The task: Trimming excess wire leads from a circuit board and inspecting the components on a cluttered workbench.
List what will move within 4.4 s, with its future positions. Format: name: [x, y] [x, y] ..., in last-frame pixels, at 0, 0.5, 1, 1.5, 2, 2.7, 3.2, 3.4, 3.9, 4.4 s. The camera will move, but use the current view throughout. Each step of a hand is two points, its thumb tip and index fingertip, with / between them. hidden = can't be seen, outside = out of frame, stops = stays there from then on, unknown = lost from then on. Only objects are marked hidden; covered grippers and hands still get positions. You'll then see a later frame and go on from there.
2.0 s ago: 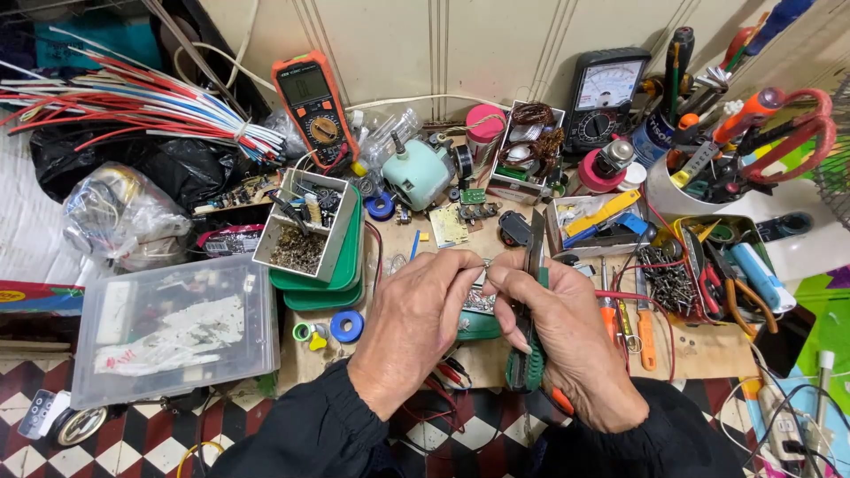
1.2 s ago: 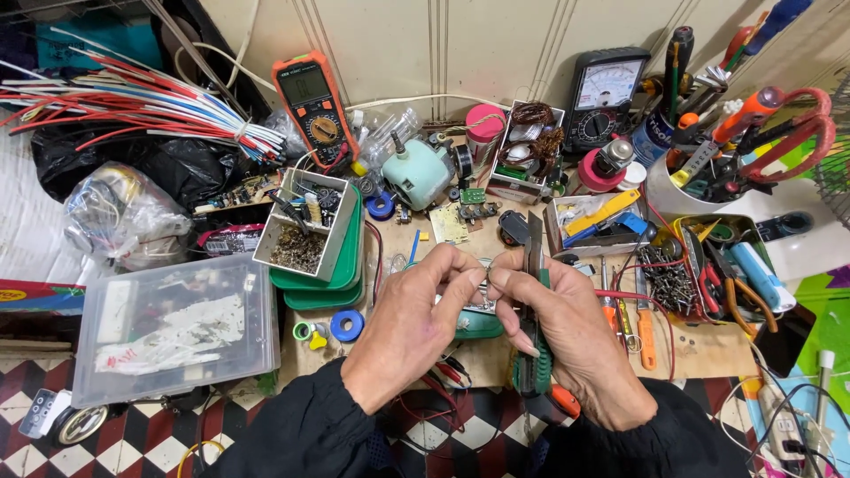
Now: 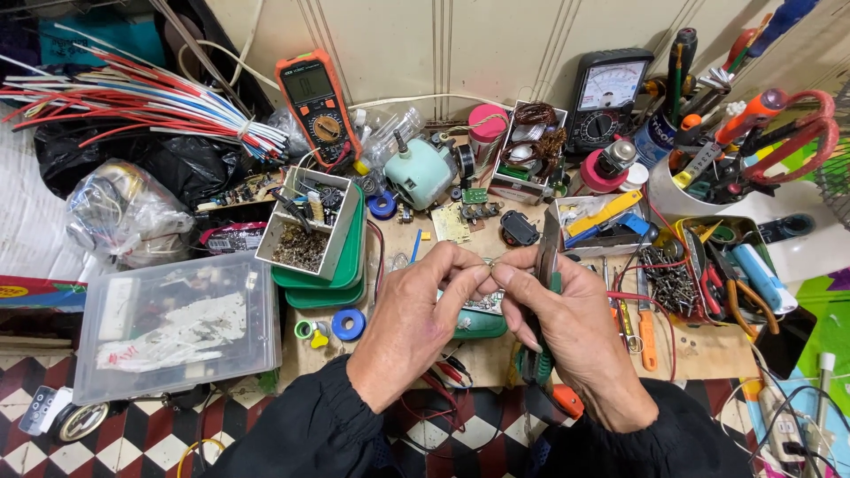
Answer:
green utility knife: [542, 300] [541, 309] [542, 302] [552, 292] [556, 294] [553, 294] [555, 295] [562, 293] [552, 240] [505, 265]
tiny component with wire leads: [491, 264] [494, 267] [496, 260] [507, 256] [511, 254] [516, 250] [514, 253] [460, 231] [463, 223] [458, 217]
left hand: [479, 278]/[480, 279] [480, 278]/[485, 273] [484, 267]/[482, 256] [496, 273]/[505, 252] [501, 261]/[512, 263] [513, 261]/[516, 259] [508, 260]/[512, 261] [457, 237]/[466, 230] [452, 224]/[462, 223] [448, 216]/[458, 210]
right hand: [507, 272]/[497, 272] [510, 268]/[502, 285] [517, 266]/[506, 263] [514, 268]/[514, 260] [515, 268]/[517, 264] [524, 264]/[522, 260] [526, 263]/[520, 260] [549, 254]/[537, 257] [524, 210]/[524, 193] [479, 218]/[467, 223]

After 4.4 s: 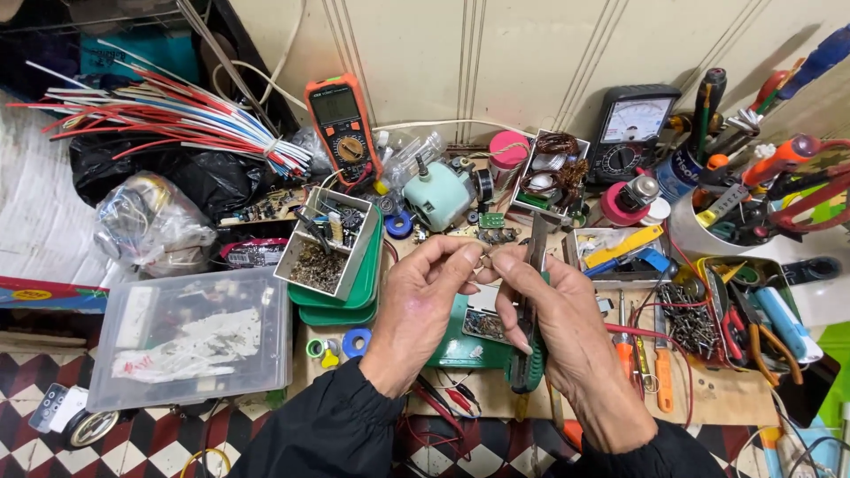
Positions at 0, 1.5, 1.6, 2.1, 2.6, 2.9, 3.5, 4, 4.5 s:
green utility knife: [530, 305] [542, 298] [541, 298] [538, 301] [532, 309] [533, 320] [516, 329] stops
left hand: [474, 252]/[484, 245] [489, 262]/[496, 251] [490, 259]/[497, 249] [487, 260]/[496, 248] [474, 258]/[479, 244] [465, 259]/[469, 239] [471, 269]/[468, 240] stops
right hand: [506, 257]/[493, 260] [513, 260]/[508, 268] [512, 262]/[507, 268] [508, 265]/[505, 268] [508, 262]/[493, 259] [522, 275]/[507, 240] [489, 295]/[478, 253] stops

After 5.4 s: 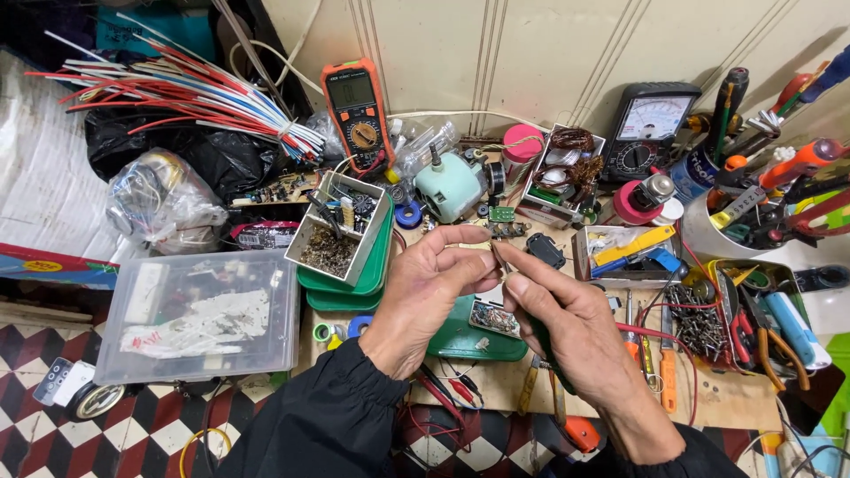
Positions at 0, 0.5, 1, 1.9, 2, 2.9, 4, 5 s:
green utility knife: [534, 319] [539, 328] [536, 330] [536, 329] [536, 329] [536, 328] outside [754, 318]
tiny component with wire leads: [494, 251] [495, 248] [492, 248] [492, 248] [493, 248] [502, 238] [452, 232] [211, 284]
left hand: [483, 265]/[486, 237] [486, 265]/[488, 243] [487, 266]/[489, 247] [489, 268]/[489, 247] [490, 268]/[490, 247] [484, 245]/[501, 240] [435, 237]/[445, 233] [195, 308]/[217, 287]
right hand: [520, 284]/[499, 252] [525, 287]/[498, 248] [519, 287]/[497, 248] [520, 284]/[497, 248] [521, 284]/[498, 248] [528, 281]/[504, 242] [838, 348]/[844, 317] [489, 441]/[491, 420]

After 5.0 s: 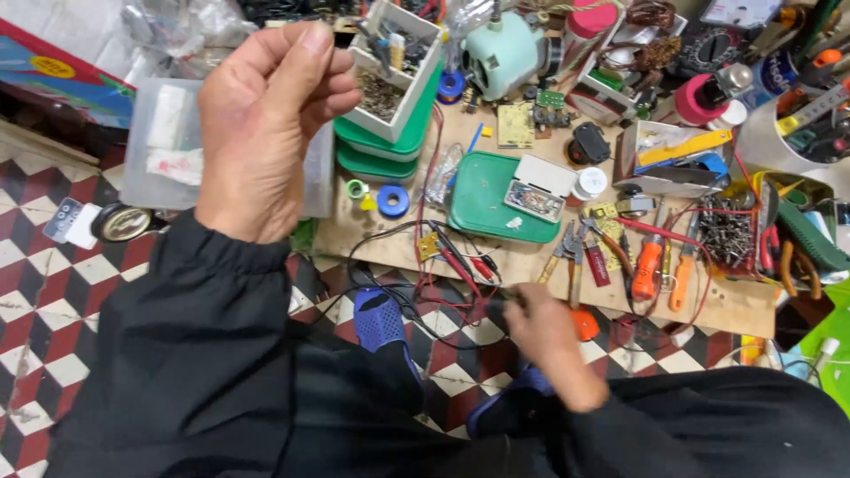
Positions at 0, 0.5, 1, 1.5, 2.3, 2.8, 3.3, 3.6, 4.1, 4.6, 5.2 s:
tiny component with wire leads: [328, 27] hidden hidden hidden hidden [625, 28] [630, 29] [616, 38] [576, 32] [585, 49] [549, 16]
red multimeter probe: [456, 264] [456, 264] [463, 255] [502, 211] [645, 44] [658, 31] [662, 36] [645, 40] [603, 49] [604, 58] [584, 71]
black multimeter probe: [453, 248] [453, 248] [467, 244] [509, 212] [657, 100] [666, 77] [669, 70] [647, 78] [608, 86] [608, 103] [605, 100]
left hand: [315, 43]/[327, 41] [244, 147]/[260, 145] [444, 280]/[440, 283] [419, 223]/[429, 223] [437, 214]/[438, 215] [603, 46]/[603, 29] [616, 39]/[623, 18] [606, 55]/[605, 36] [565, 36]/[569, 37] [580, 52]/[581, 41] [530, 22]/[539, 25]
right hand: [515, 305]/[518, 291] [438, 299]/[430, 289] [466, 263]/[462, 260] [484, 291]/[448, 289] [670, 24]/[644, 32] [672, 20]/[627, 34] [642, 38]/[642, 54] [632, 40]/[617, 47] [588, 46]/[574, 60] [585, 55]/[576, 62] [604, 45]/[576, 47]

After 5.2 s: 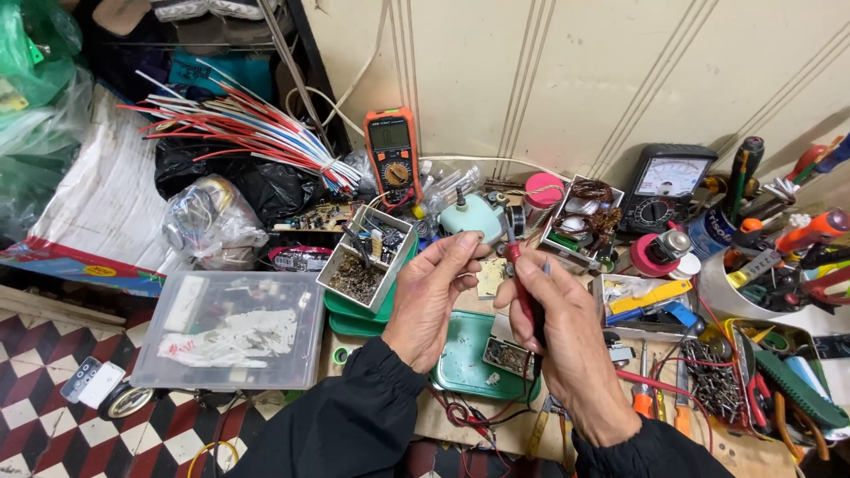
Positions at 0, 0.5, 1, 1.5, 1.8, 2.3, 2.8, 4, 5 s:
tiny component with wire leads: [482, 236] [474, 237] [471, 237] [471, 238] [472, 237] [475, 242] [467, 245] [488, 261] [486, 265]
red multimeter probe: [519, 276] [498, 296] [491, 300] [490, 302] [490, 301] [483, 305] [442, 297] [450, 310] [457, 283]
black multimeter probe: [542, 299] [518, 319] [512, 323] [508, 325] [507, 326] [499, 333] [545, 303] [553, 318] [540, 321]
left hand: [466, 245]/[478, 240] [457, 243]/[460, 237] [456, 242]/[458, 238] [457, 243]/[461, 238] [457, 241]/[458, 225] [470, 251]/[458, 224] [456, 253]/[448, 226] [472, 267]/[471, 246] [474, 277]/[479, 238]
right hand: [528, 262]/[508, 259] [504, 279]/[489, 264] [497, 282]/[480, 266] [495, 283]/[479, 268] [496, 283]/[480, 268] [490, 288]/[479, 270] [546, 269]/[522, 255] [543, 276]/[527, 264] [529, 284]/[512, 272]

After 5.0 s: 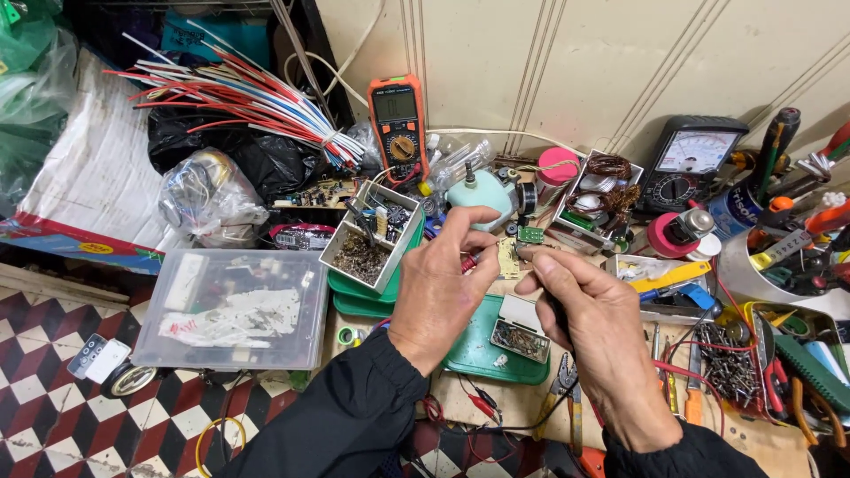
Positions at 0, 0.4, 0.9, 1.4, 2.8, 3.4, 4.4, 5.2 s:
tiny component with wire leads: [499, 246] [506, 254] [510, 260] [508, 263] stops
red multimeter probe: [467, 264] [473, 268] [478, 271] [478, 272] [477, 275] stops
black multimeter probe: [555, 305] [540, 314] [539, 311] [536, 312] stops
left hand: [486, 258]/[492, 216] [493, 264]/[496, 212] [495, 269]/[499, 215] stops
right hand: [545, 266]/[526, 253] [520, 281]/[513, 244] [521, 276]/[511, 255] [520, 276]/[509, 257] [520, 278]/[509, 260] stops

